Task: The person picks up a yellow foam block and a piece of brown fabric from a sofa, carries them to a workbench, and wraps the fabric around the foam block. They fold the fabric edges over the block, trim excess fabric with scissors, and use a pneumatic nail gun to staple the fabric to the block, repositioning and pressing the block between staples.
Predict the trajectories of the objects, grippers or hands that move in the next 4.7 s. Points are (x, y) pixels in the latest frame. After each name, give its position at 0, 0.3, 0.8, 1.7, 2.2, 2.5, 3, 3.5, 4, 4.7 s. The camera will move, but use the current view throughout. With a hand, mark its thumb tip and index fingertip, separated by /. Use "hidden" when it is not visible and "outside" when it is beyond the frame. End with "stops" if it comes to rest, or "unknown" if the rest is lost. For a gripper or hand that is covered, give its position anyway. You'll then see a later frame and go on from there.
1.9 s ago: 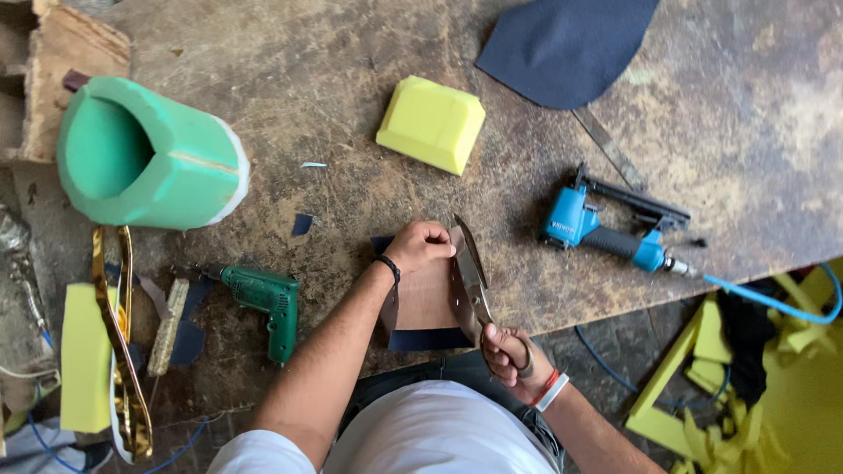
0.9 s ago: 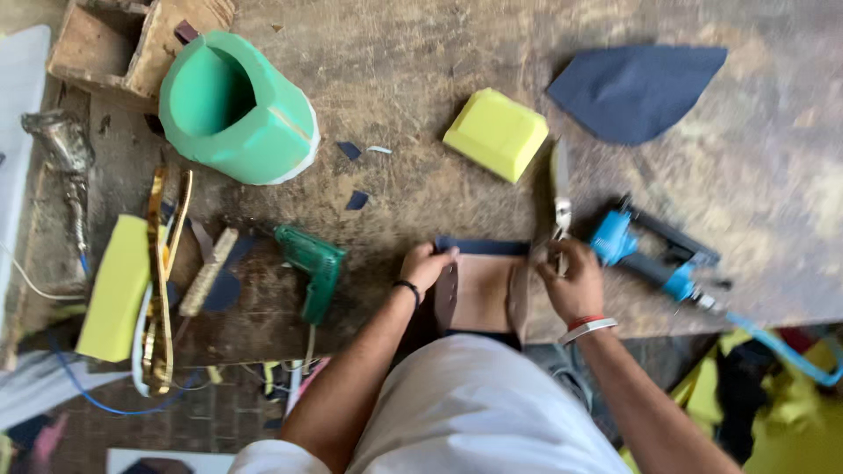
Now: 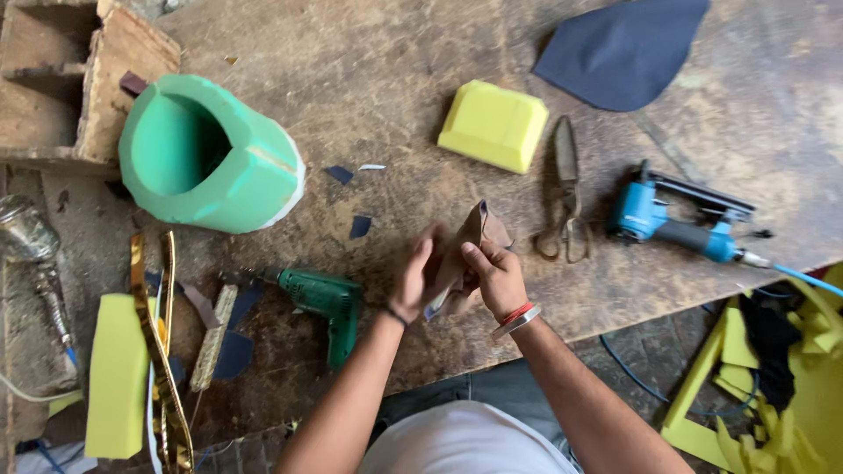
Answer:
brown fabric-covered block: (464, 257) (455, 252) (477, 248) (472, 244) (475, 244) (486, 248) (491, 279) (482, 276) (448, 276) (467, 276)
blue pneumatic nail gun: (674, 217) (674, 217) (674, 217) (533, 274) (525, 248) (591, 229) (610, 239) stops
left hand: (431, 244)/(455, 241) (438, 235)/(466, 250) (477, 268)/(453, 240) (470, 265)/(450, 222) (475, 270)/(450, 225) (497, 275)/(460, 219) (494, 223)/(510, 216) (485, 223)/(494, 231) (440, 221)/(467, 213) (476, 237)/(469, 222)
right hand: (469, 244)/(463, 259) (465, 245)/(461, 257) (537, 244)/(536, 247) (536, 293)/(538, 267) (528, 274)/(537, 238) (563, 253)/(582, 201) (507, 244)/(514, 235) (482, 237)/(503, 233) (471, 232)/(464, 243) (561, 261)/(595, 217)

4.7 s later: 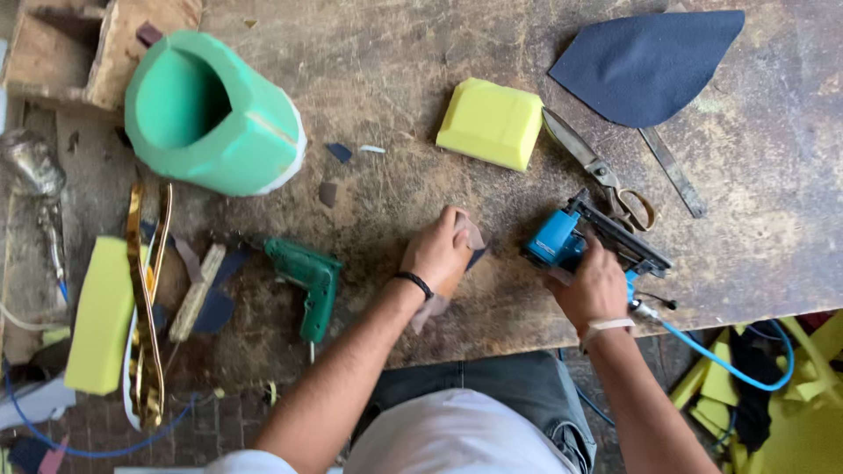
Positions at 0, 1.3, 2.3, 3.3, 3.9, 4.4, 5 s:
brown fabric-covered block: (450, 270) (451, 269) (460, 254) (453, 245) (461, 240) (472, 235) (470, 236)
blue pneumatic nail gun: (590, 253) (516, 264) (573, 275) (573, 275) (573, 275) (572, 269) (501, 304)
left hand: (465, 233)/(461, 217) (456, 263)/(458, 210) (437, 301)/(429, 255) (426, 265)/(423, 249) (436, 276)/(437, 232) (454, 268)/(452, 229) (450, 268)/(450, 226)
right hand: (545, 270)/(586, 230) (510, 284)/(527, 271) (447, 281)/(424, 266) (436, 267)/(424, 262) (441, 283)/(443, 281) (529, 282)/(573, 252) (495, 323)/(508, 313)

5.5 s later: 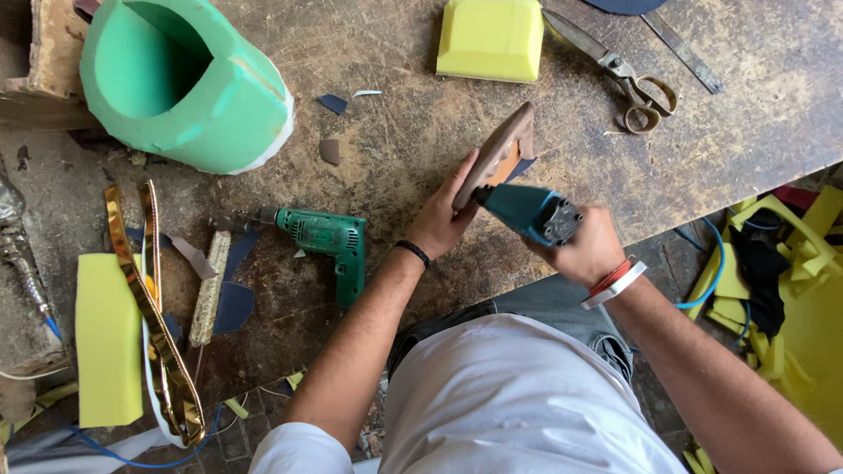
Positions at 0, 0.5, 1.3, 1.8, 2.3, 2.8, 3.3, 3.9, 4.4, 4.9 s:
brown fabric-covered block: (497, 158) (497, 157) (498, 206) (477, 180) (473, 158) (464, 171) (465, 168) (466, 175) (465, 167) (460, 181)
blue pneumatic nail gun: (529, 215) (520, 224) (619, 170) (619, 170) (619, 170) (619, 170) (619, 170) (611, 168) (529, 166) (572, 150)
left hand: (479, 204)/(473, 152) (473, 208)/(470, 153) (486, 151)/(475, 134) (425, 179)/(426, 175) (460, 160)/(450, 152) (431, 147)/(456, 146) (468, 163)/(445, 143) (465, 184)/(433, 158) (471, 179)/(445, 152) (460, 194)/(435, 160)
right hand: (529, 240)/(547, 231) (524, 249)/(546, 242) (510, 169)/(503, 150) (496, 143)/(494, 138) (487, 154)/(488, 156) (470, 156)/(455, 159) (478, 161)/(461, 161) (571, 202)/(606, 149) (527, 194)/(541, 185) (565, 177)/(576, 136)

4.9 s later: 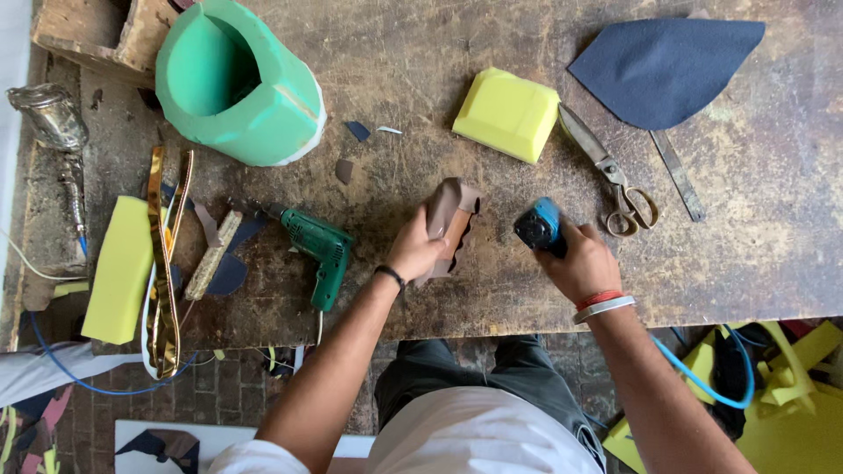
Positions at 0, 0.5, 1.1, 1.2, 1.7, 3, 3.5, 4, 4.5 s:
brown fabric-covered block: (449, 226) (454, 275) (447, 291) (445, 293) (444, 295) (452, 293) (450, 302) stops
blue pneumatic nail gun: (548, 234) (577, 249) (577, 249) (577, 249) (577, 249) (573, 241) (491, 280) (481, 280) (475, 274)
left hand: (444, 239)/(433, 201) (448, 256)/(449, 224) (462, 241)/(464, 237) (459, 245)/(462, 243) (444, 261)/(451, 257) (456, 286)/(459, 269) (459, 294)/(464, 270) (459, 292)/(465, 268) (465, 291)/(464, 268)
right hand: (536, 254)/(559, 221) (468, 263)/(478, 237) (446, 280)/(466, 252) (447, 280)/(467, 250) (449, 280)/(465, 244) (552, 269)/(586, 221) (481, 285)/(492, 302) (472, 280)/(484, 297) (464, 275)/(479, 290)

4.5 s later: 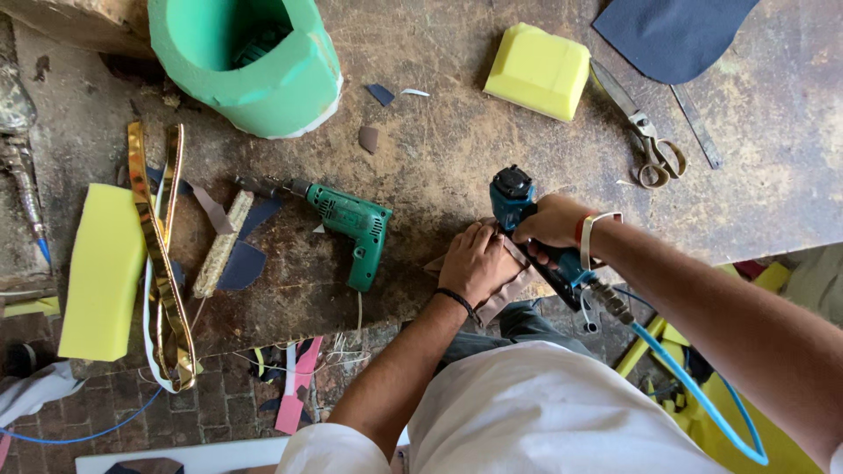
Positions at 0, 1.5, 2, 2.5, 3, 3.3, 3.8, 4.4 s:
brown fabric-covered block: (487, 270) (473, 250) (468, 256) (463, 252) (477, 248) (470, 212) (470, 215) (474, 183)
blue pneumatic nail gun: (537, 232) (611, 215) (611, 215) (611, 215) (609, 213) (594, 208) (537, 208) (589, 194)
left hand: (503, 257)/(499, 234) (479, 235)/(485, 194) (477, 214)/(481, 199) (478, 218)/(478, 199) (494, 217)/(493, 189) (484, 185)/(481, 148) (475, 186)/(486, 143) (480, 181)/(480, 142)
right hand: (515, 237)/(532, 251) (477, 226)/(476, 229) (486, 230)/(489, 224) (481, 228)/(477, 229) (558, 233)/(572, 219) (565, 224)/(588, 186) (524, 223)/(530, 220) (555, 210)/(581, 170)

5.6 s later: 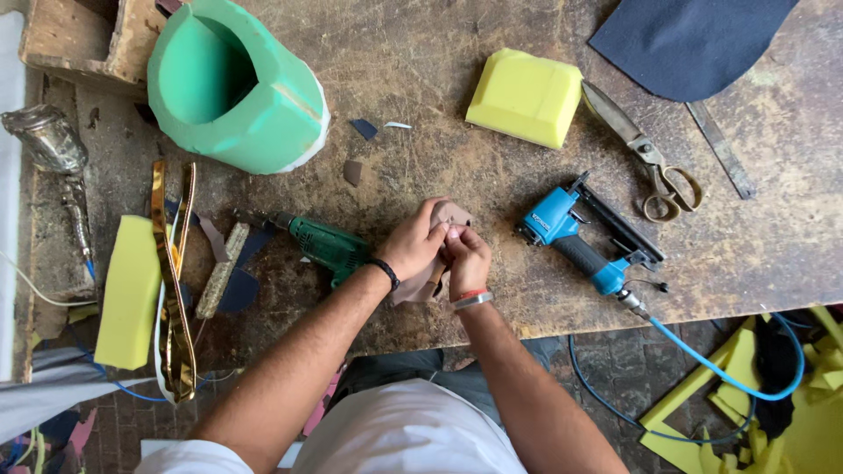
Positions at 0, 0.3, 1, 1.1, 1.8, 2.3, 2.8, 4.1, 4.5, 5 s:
brown fabric-covered block: (432, 254) (437, 249) (440, 249) (441, 248) (450, 276) (458, 272) (448, 250) (441, 304) stops
blue pneumatic nail gun: (586, 241) (584, 232) (497, 251) (491, 249) (503, 268) (499, 282) (567, 231) (582, 242) stops
left hand: (445, 226)/(444, 196) (443, 226)/(431, 197) (448, 227)/(438, 206) (447, 228)/(438, 207) (449, 267)/(440, 216) (456, 269)/(444, 213) (462, 249)/(460, 206) (442, 295)/(448, 274) (463, 306)/(458, 279) (446, 287)/(462, 268)
right hand: (451, 227)/(443, 225) (520, 250)/(546, 222) (495, 272)/(514, 265) (487, 270)/(509, 266) (500, 292)/(521, 287) (499, 304)/(522, 299) (557, 251)/(580, 224) (465, 288)/(471, 253) (479, 271)/(480, 259) (457, 295)/(462, 290)

